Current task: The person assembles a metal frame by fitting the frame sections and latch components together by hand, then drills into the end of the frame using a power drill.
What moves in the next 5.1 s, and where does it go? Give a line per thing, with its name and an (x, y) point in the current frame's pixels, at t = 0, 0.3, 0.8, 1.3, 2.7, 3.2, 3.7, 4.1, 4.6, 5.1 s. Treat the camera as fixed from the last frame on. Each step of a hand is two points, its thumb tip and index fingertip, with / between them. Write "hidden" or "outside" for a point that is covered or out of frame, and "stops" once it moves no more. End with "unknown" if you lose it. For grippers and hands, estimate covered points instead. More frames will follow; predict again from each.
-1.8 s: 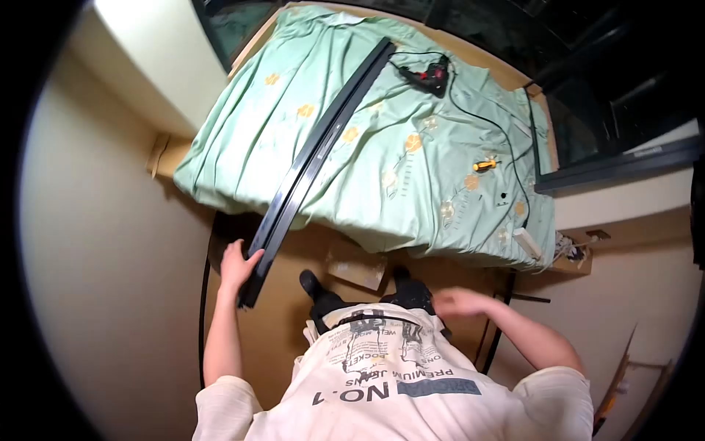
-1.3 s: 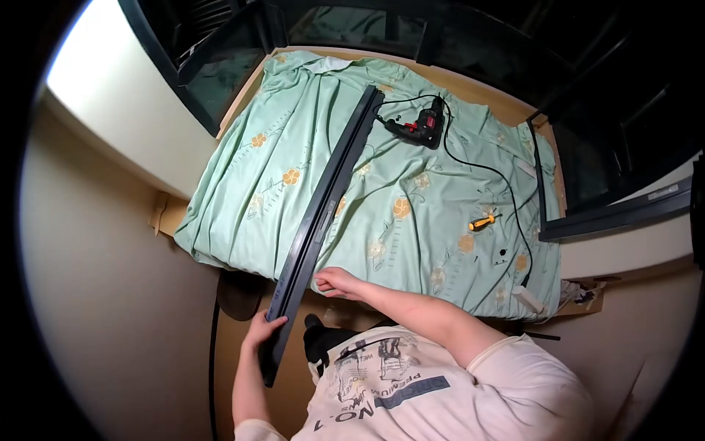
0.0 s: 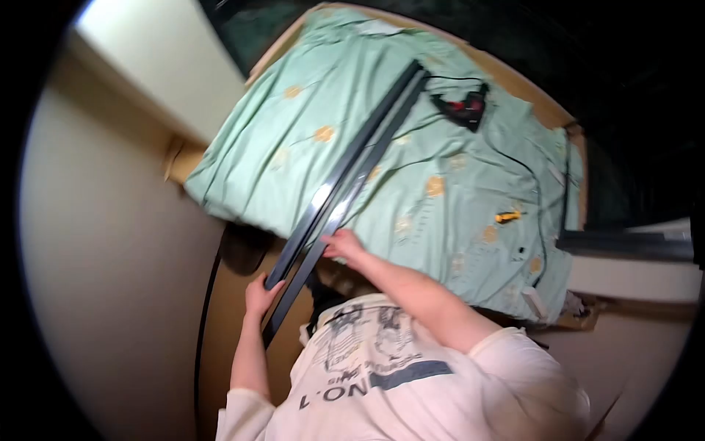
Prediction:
dark gray metal retractable screen frame: (344, 185) (316, 222) (309, 233) (308, 232) (334, 196) (347, 190) (356, 188) (378, 184) (395, 160) (367, 178)
left hand: (284, 284)/(270, 283) (254, 330)/(242, 327) (267, 359)/(270, 357) (266, 358)/(269, 357) (307, 261)/(295, 263) (301, 250)/(285, 260) (333, 264)/(332, 241) (339, 266)/(331, 239) stops
right hand: (322, 236)/(323, 240) (326, 236)/(324, 240) (324, 234)/(324, 238) (324, 234)/(324, 238) (324, 235)/(323, 239) (339, 235)/(340, 240) stops

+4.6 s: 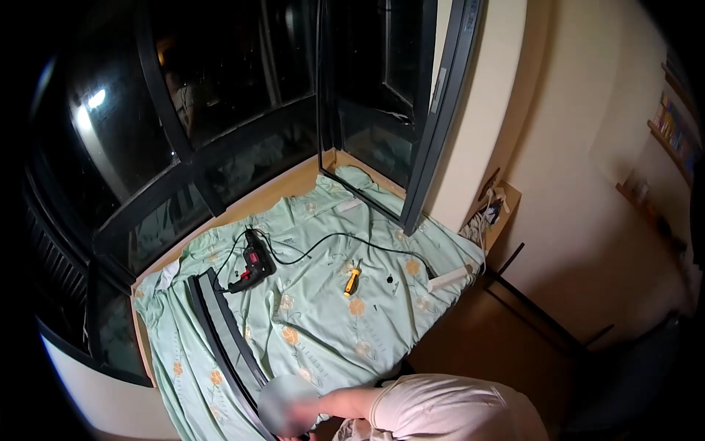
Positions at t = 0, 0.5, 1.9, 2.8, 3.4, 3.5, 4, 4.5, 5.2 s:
dark gray metal retractable screen frame: (239, 365) (251, 384) (242, 373) (254, 389) (254, 392) (254, 391) (256, 393) (245, 379) (245, 379)
right hand: (284, 417)/(290, 419) (288, 418)/(294, 419) (277, 411)/(290, 418) (277, 402)/(291, 419) (279, 407)/(292, 419) (279, 408)/(292, 419) (281, 412)/(291, 420) stops

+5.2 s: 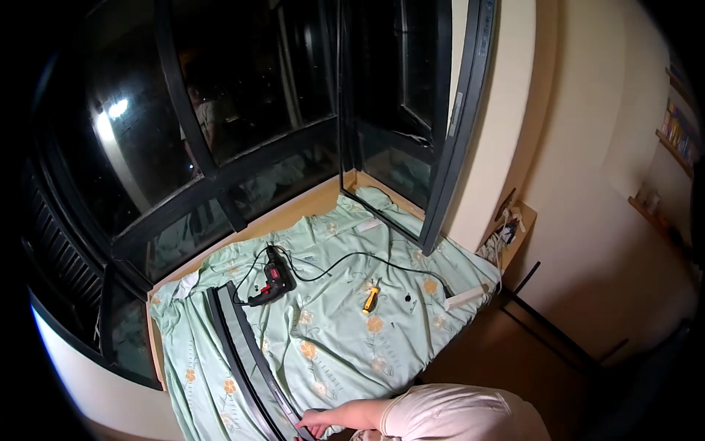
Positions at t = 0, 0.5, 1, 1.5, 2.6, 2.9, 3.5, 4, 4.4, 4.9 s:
dark gray metal retractable screen frame: (259, 389) (258, 391) (252, 401) (243, 402) (249, 399) (247, 399) (254, 380) (252, 389) (234, 402) (245, 392)

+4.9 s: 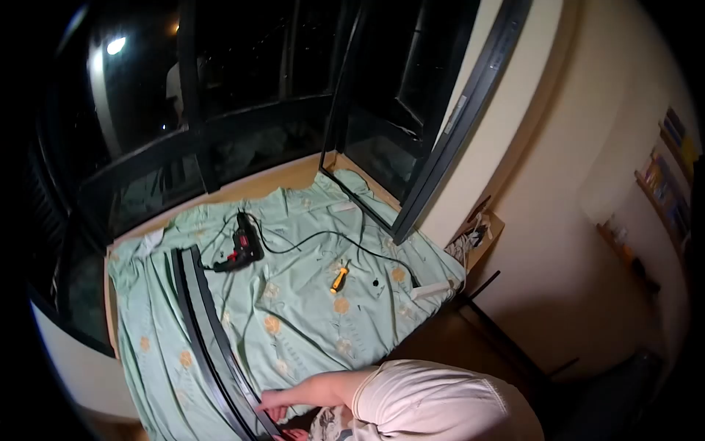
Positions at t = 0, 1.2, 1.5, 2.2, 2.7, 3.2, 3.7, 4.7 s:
dark gray metal retractable screen frame: (218, 363) (229, 369) (229, 369) (219, 386) (219, 385) (205, 387) (189, 361) (177, 347)
left hand: (274, 424)/(284, 421) (273, 405)/(283, 403) (282, 438)/(290, 432) outside outside outside (261, 424)/(243, 405) (256, 421)/(241, 409)
right hand: (256, 410)/(268, 416) (279, 380)/(281, 379) (281, 382)/(283, 381) (281, 380)/(283, 379) (281, 381)/(283, 380) (261, 401)/(260, 402) (251, 398)/(250, 396) (234, 385)/(235, 382)

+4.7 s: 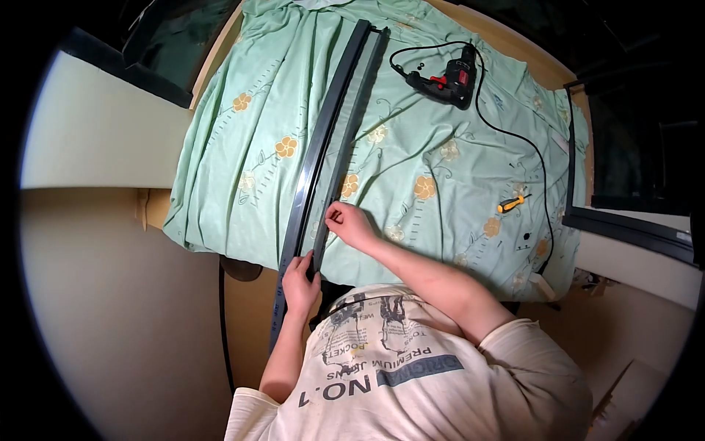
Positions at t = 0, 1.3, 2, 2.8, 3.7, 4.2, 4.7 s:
dark gray metal retractable screen frame: (314, 192) (322, 196) (352, 191) (356, 194) (365, 188) (380, 188) (393, 183)
left hand: (315, 275)/(311, 252) (322, 246)/(320, 237) (331, 236)/(323, 230) (326, 237)/(323, 225) (324, 236)/(325, 227) (320, 234)/(321, 225) (319, 223)/(316, 217)
right hand: (326, 221)/(329, 218) (344, 212)/(349, 212) (338, 238)/(334, 240) (328, 246)/(328, 240) (330, 241)/(333, 241) (330, 239)/(329, 240) (332, 245)/(325, 239)

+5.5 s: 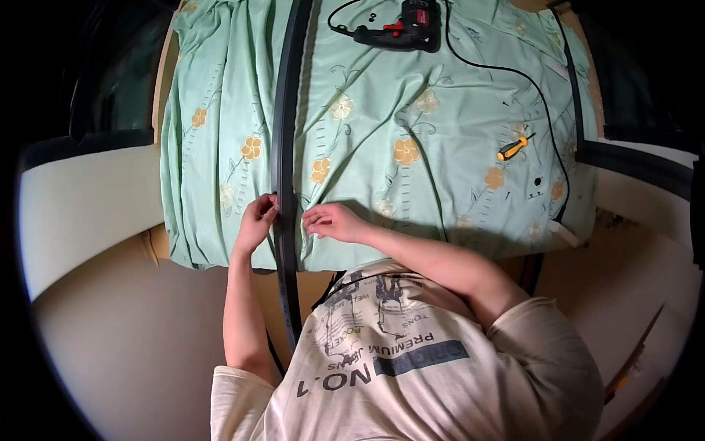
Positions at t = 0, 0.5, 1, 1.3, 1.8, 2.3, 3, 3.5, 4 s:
dark gray metal retractable screen frame: (284, 182) (292, 174) (298, 190) (302, 196) (305, 187) (306, 183) stops
left hand: (278, 207)/(279, 202) (295, 210)/(292, 206) (299, 218)/(299, 212) (303, 220)/(302, 214) (314, 210)/(302, 191) (315, 202)/(303, 185) (316, 194)/(304, 180) (318, 201)/(304, 186) (311, 202)/(309, 191)
right hand: (310, 231)/(303, 219) (304, 208)/(308, 202) (307, 215)/(310, 201) (314, 224)/(310, 205) (318, 222)/(304, 199) (322, 222)/(311, 203) (322, 217)/(317, 202) (321, 218)/(322, 205) (318, 218)/(316, 205)

